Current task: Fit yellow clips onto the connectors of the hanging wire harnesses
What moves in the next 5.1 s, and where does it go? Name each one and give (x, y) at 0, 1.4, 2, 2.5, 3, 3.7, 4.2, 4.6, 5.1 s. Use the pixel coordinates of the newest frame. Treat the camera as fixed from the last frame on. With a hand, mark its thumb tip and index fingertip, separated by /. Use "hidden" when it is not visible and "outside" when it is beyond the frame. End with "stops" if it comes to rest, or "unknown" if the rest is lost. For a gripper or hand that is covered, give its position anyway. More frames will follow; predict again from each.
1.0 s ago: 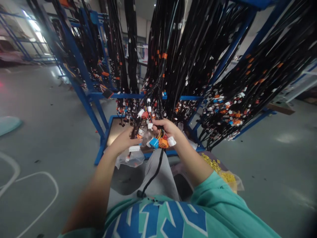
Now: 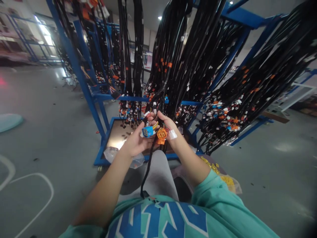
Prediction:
black wire harness with connectors: (156, 124) (165, 126) (164, 126) (164, 126) (164, 125) (166, 128) (166, 128) (160, 128) (158, 126)
left hand: (144, 123)/(155, 125) (149, 131)/(147, 131) (145, 132)/(144, 132) (143, 134)/(141, 134) (147, 113)/(162, 119) (149, 110)/(169, 116) (159, 122)/(166, 124) (157, 121)/(162, 113) (153, 119)/(158, 112)
right hand: (157, 112)/(153, 114) (167, 122)/(170, 124) (166, 124)/(171, 125) (168, 123)/(170, 124) (173, 117)/(172, 121) (182, 124)/(175, 120) (178, 118)/(173, 119) (168, 119)/(167, 117) (165, 120)/(166, 116)

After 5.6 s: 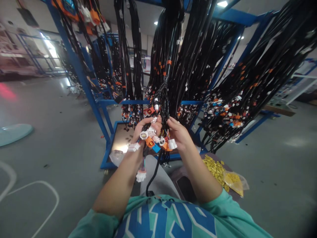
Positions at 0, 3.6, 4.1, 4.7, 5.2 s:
black wire harness with connectors: (159, 126) (152, 123) (148, 125) (138, 119) (101, 91)
right hand: (165, 120)/(165, 115) (158, 120)/(154, 124) (151, 121)/(146, 123) (146, 106)/(149, 115) (128, 72)/(116, 65)

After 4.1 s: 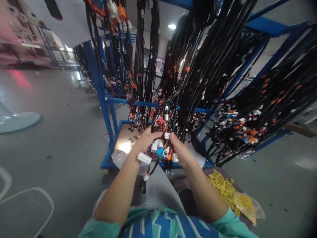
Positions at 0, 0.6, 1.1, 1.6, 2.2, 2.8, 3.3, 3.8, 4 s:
black wire harness with connectors: (163, 134) (153, 127) (119, 93) outside outside outside hidden hidden hidden
left hand: (166, 133)/(165, 126) (149, 134)/(153, 130) (95, 97)/(114, 93) unknown
right hand: (169, 132)/(162, 132) (163, 113)/(165, 123) (149, 75)/(136, 66) outside unknown

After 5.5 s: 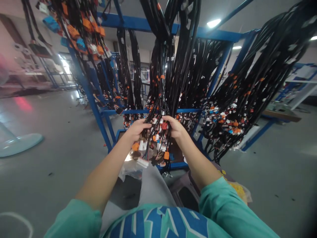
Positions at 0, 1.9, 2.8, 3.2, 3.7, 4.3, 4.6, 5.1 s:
black wire harness with connectors: (156, 129) (157, 131) (162, 128) (161, 129) (163, 128) (170, 128) (169, 127) (169, 125)
left hand: (153, 125)/(155, 123) (157, 132)/(164, 132) (161, 132)/(168, 132) (163, 136)/(165, 138) (166, 136)/(168, 136) (170, 133)/(169, 130) (170, 134)/(169, 130) (170, 134)/(171, 134)
right hand: (161, 116)/(154, 118) (165, 121)/(162, 121) (174, 136)/(171, 135) (167, 139)/(166, 135) (192, 138)/(193, 131) unknown

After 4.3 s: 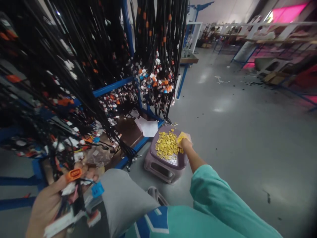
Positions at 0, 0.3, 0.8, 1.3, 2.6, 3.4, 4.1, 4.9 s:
black wire harness with connectors: (69, 162) (68, 160) (61, 159) (50, 177) (30, 203) (37, 192) (36, 191) (58, 165)
left hand: (75, 175)/(73, 163) (76, 175)/(75, 162) (76, 175)/(82, 170) (67, 190)/(85, 176) (59, 217)/(70, 196) (61, 204)/(72, 188) (73, 200)/(80, 186) (83, 176)/(85, 176)

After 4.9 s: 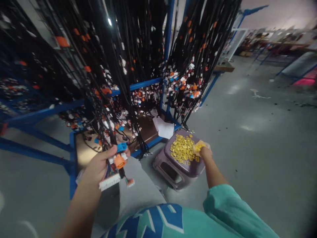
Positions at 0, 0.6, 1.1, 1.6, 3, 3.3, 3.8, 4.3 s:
black wire harness with connectors: (109, 134) (115, 132) (112, 133) (110, 134) (97, 149) (98, 148) (101, 147) (102, 144)
left hand: (121, 148)/(124, 148) (125, 146)/(130, 143) (125, 146)/(127, 144) (124, 147)/(126, 145) (114, 165)/(118, 159) (113, 165)/(119, 156) (119, 158)/(122, 155) (108, 153)/(128, 141)

